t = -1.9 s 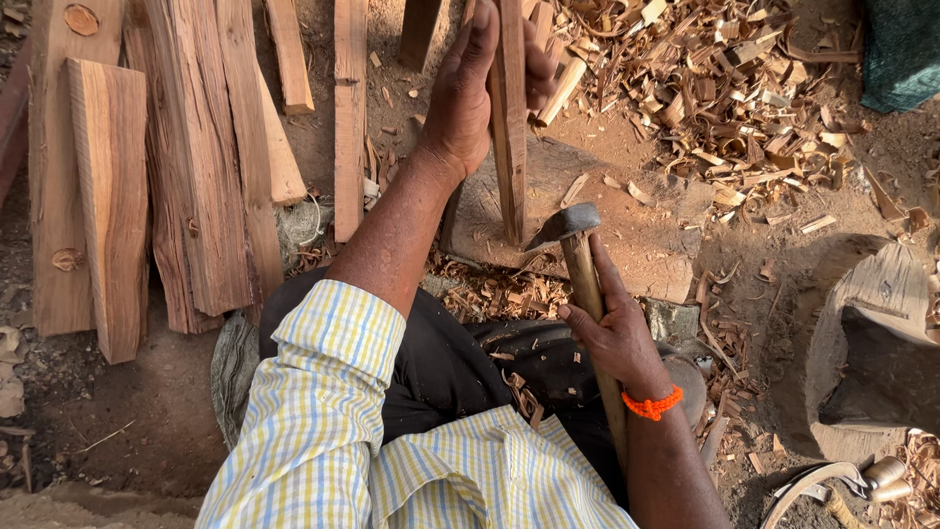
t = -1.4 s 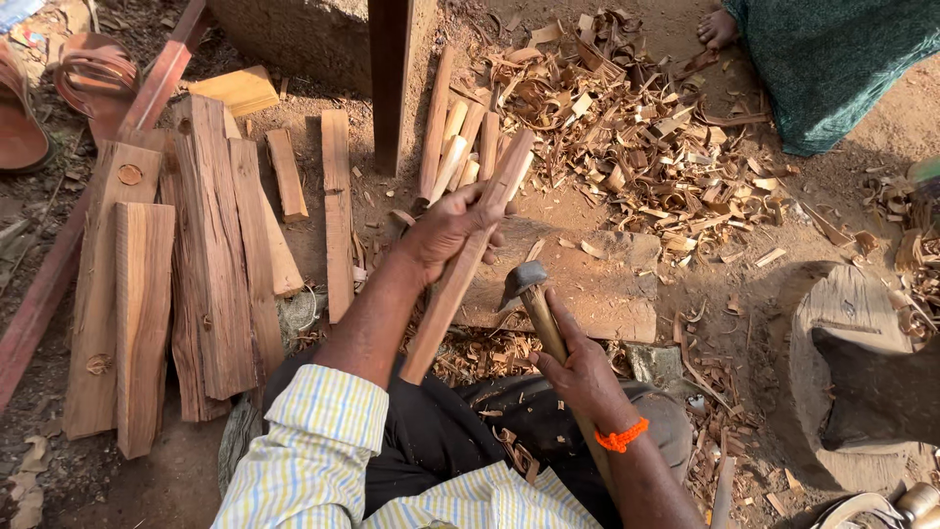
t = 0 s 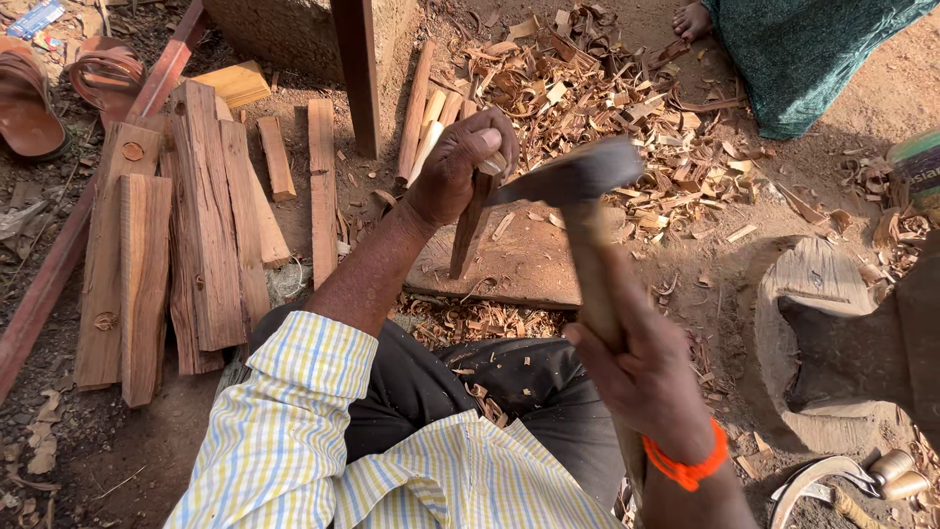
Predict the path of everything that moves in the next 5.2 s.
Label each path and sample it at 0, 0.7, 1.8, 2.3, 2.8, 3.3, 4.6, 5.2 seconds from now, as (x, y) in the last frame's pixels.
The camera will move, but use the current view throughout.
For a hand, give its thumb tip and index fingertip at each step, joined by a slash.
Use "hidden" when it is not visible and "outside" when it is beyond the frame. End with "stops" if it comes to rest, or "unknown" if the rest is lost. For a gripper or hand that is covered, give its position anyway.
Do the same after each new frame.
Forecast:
tapered brown wooden stick: (474, 210) (470, 203) (462, 198) (464, 198) (463, 196) (464, 199) (458, 192) (461, 189)
adze with wooden handle: (599, 287) (583, 286) (636, 270) (618, 268) (594, 268) (535, 290) (580, 277) (549, 299)
left hand: (489, 134)/(503, 154) (474, 122)/(493, 144) (470, 111)/(493, 135) (469, 107)/(495, 131) (475, 104)/(493, 130) (477, 107)/(498, 133) (475, 101)/(487, 138) (476, 110)/(464, 108)
right hand: (575, 333)/(612, 248) (562, 322)/(592, 240) (602, 316)/(666, 242) (588, 312)/(636, 231) (571, 308)/(609, 232) (535, 324)/(540, 252) (564, 318)/(592, 243) (548, 330)/(551, 268)

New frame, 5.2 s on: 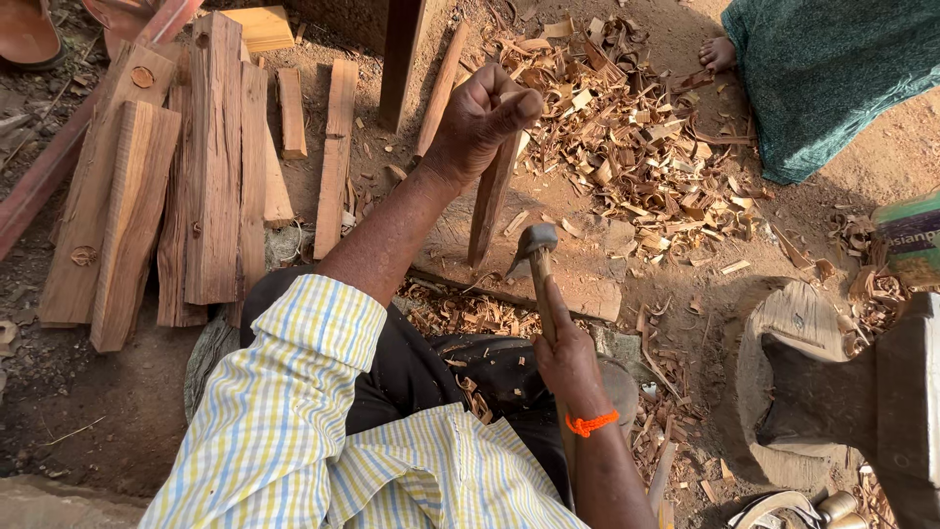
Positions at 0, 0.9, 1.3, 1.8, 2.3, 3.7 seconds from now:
adze with wooden handle: (549, 309) (617, 306) (593, 289) (586, 292) (602, 297) (547, 304)
left hand: (529, 107)/(510, 104) (529, 109)/(537, 138) (529, 108)/(538, 136) (530, 99)/(540, 127) (530, 96)/(542, 128) (513, 86)/(531, 115)
right hand: (543, 339)/(555, 278) (579, 339)/(631, 272) (566, 322)/(611, 247) (563, 325)/(601, 256) (572, 326)/(624, 258) (527, 329)/(548, 257)

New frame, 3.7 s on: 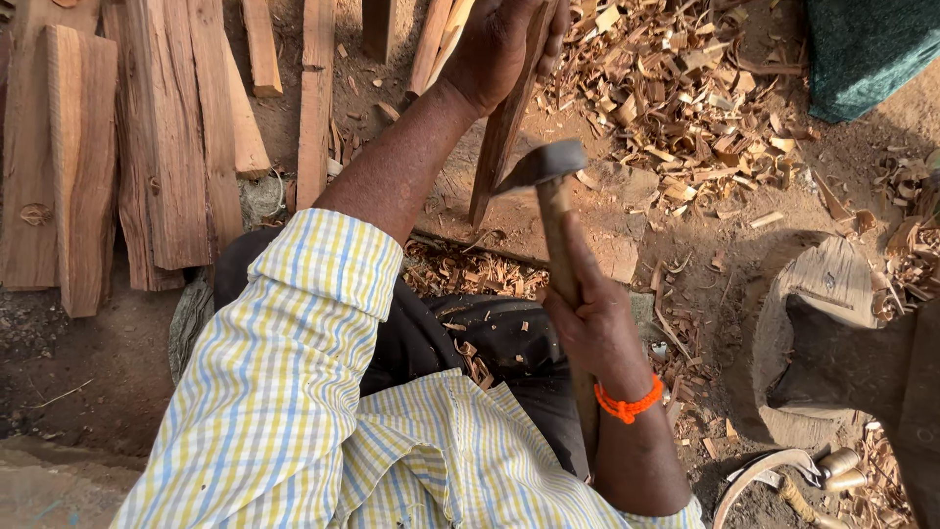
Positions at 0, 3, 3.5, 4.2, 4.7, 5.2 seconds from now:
tapered brown wooden stick: (508, 115) hidden (482, 112) (516, 123) stops
adze with wooden handle: (564, 264) (542, 280) (539, 283) (638, 254) (596, 262) (606, 262)
right hand: (541, 291)/(567, 211) (530, 308)/(551, 236) (525, 305)/(541, 233) (601, 288)/(671, 211) (573, 297)/(614, 219) (577, 289)/(628, 210)

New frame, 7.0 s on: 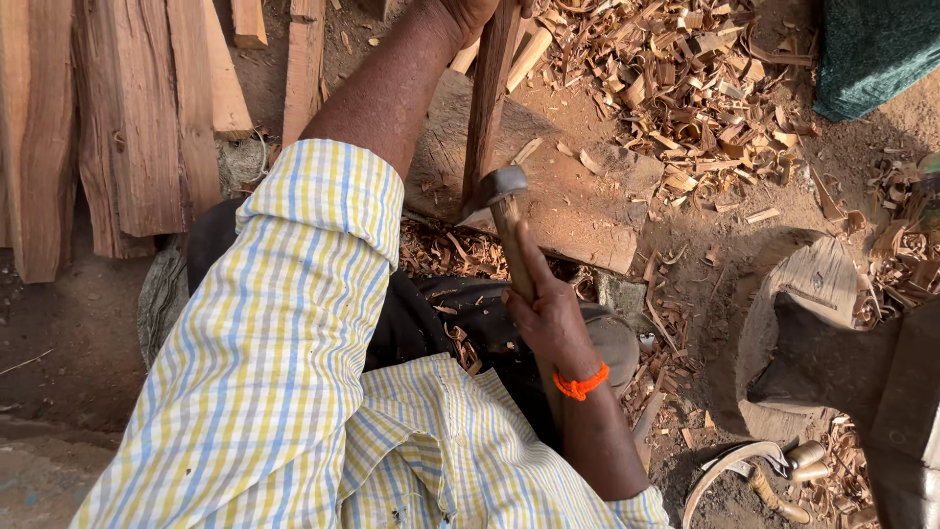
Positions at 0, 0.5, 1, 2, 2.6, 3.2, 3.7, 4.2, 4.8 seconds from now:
tapered brown wooden stick: hidden hidden (501, 76) (525, 93) (520, 92) (514, 87) (509, 91) (497, 91) (492, 96)
adze with wooden handle: (520, 267) (520, 269) (534, 257) (642, 253) (566, 249) (534, 263) (527, 271) (525, 266) (556, 266)
right hand: (508, 290)/(526, 213) (508, 289)/(527, 212) (514, 282)/(539, 210) (585, 269)/(650, 191) (556, 278)/(608, 203) (531, 281)/(561, 198) (519, 292)/(537, 214) (513, 291)/(534, 214) (539, 287)/(568, 215)

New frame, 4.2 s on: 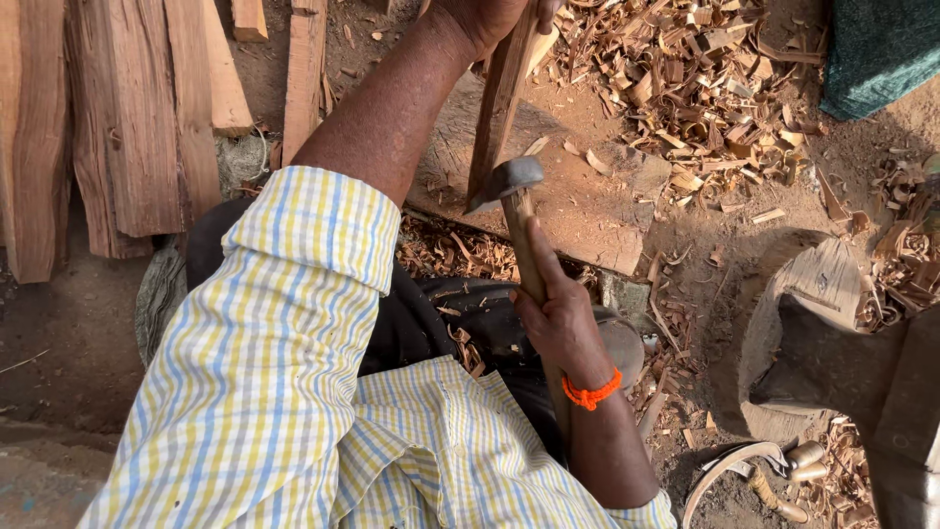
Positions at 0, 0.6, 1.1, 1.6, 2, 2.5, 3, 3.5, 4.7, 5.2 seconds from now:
tapered brown wooden stick: (502, 91) (497, 95) (493, 99) (509, 80) (531, 95) (521, 94) (513, 84) (515, 83) hidden hidden
adze with wooden handle: (530, 267) (561, 267) (557, 265) (541, 265) (667, 264) (664, 259) (619, 253) (595, 253) (526, 269) (532, 265)
right hand: (518, 292)/(540, 215) (544, 288)/(573, 216) (545, 291)/(574, 220) (528, 286)/(551, 211) (613, 285)/(712, 211) (601, 286)/(700, 210) (582, 276)/(656, 202) (568, 275)/(626, 202) (516, 290)/(534, 215) (517, 287)/(538, 212)

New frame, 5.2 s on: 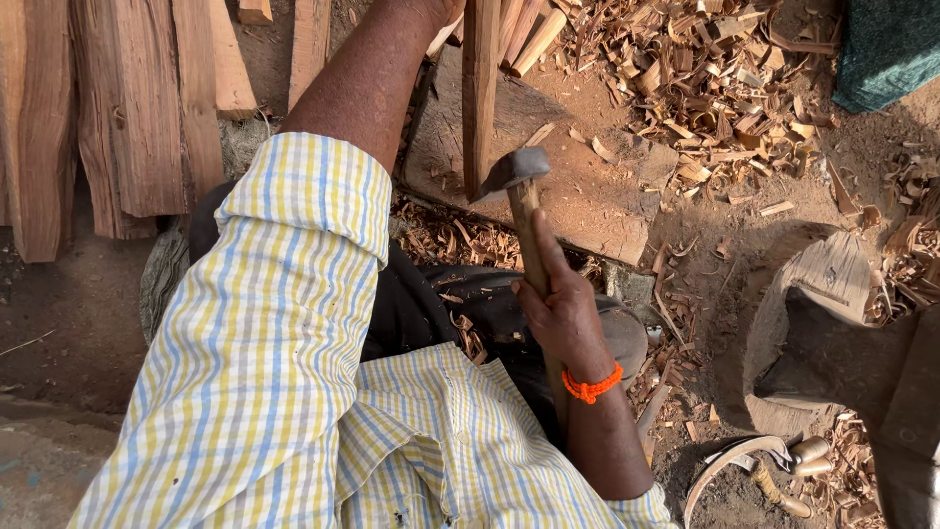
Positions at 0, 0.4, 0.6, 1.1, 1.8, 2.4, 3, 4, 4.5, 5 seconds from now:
tapered brown wooden stick: hidden hidden (495, 63) (533, 86) (536, 84) (534, 70) (523, 75) (509, 71) hidden hidden
adze with wooden handle: (535, 262) (528, 253) (538, 261) (635, 234) (576, 246) (587, 248) (651, 252) (586, 246) (597, 243) (576, 247)
right hand: (519, 283)/(541, 210) (520, 279)/(538, 203) (526, 281)/(549, 210) (598, 261)/(675, 180) (552, 271)/(589, 188) (563, 274)/(602, 194) (592, 268)/(665, 190) (560, 274)/(596, 196) (566, 265)/(613, 191) (554, 269)/(589, 192)

